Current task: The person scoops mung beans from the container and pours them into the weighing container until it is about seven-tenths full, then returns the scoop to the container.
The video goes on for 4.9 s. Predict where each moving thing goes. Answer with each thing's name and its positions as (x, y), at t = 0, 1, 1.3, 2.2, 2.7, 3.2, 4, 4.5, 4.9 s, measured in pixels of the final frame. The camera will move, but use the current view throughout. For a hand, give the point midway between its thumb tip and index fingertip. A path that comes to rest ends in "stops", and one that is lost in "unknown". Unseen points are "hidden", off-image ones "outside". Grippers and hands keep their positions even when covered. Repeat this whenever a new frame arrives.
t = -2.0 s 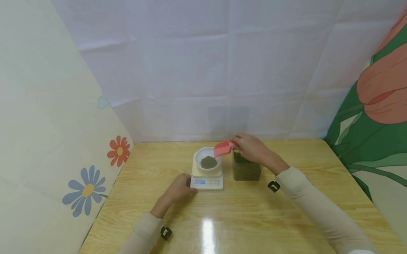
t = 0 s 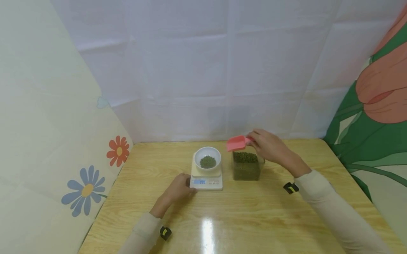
pink plastic scoop: (238, 143) (249, 144) (251, 146) (252, 148) (250, 150) (249, 151) stops
right hand: (249, 142) (260, 143) (262, 145) (261, 147) (257, 149) (257, 150) (255, 151) stops

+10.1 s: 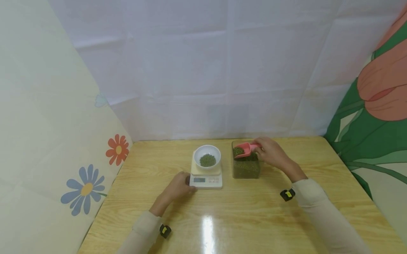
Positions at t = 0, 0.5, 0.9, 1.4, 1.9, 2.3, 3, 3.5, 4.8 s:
pink plastic scoop: (244, 150) (244, 150) (244, 150) (246, 148) (246, 147) (248, 145) (248, 143) (245, 142) (237, 139)
right hand: (255, 148) (256, 149) (257, 148) (260, 146) (261, 145) (261, 144) (262, 143) (258, 142) (250, 139)

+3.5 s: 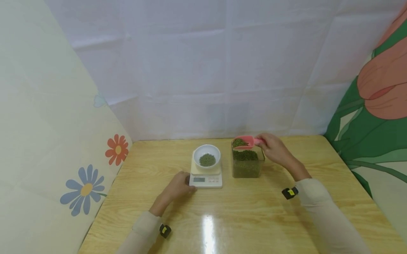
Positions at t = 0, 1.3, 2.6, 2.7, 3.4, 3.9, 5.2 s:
pink plastic scoop: (245, 142) (237, 139) (228, 140) (227, 141) (223, 143) (222, 145) (220, 148)
right hand: (258, 142) (250, 139) (240, 140) (239, 141) (236, 143) (234, 144) (231, 146)

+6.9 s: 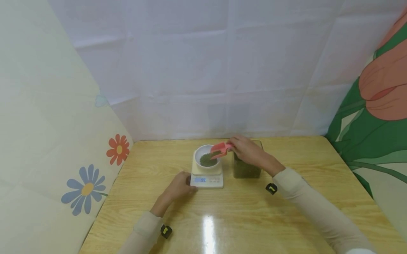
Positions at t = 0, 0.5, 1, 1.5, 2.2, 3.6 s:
pink plastic scoop: (220, 150) (220, 150) (221, 150) (221, 148) (226, 145) (240, 141)
right hand: (230, 148) (229, 148) (229, 149) (231, 147) (238, 144) (252, 141)

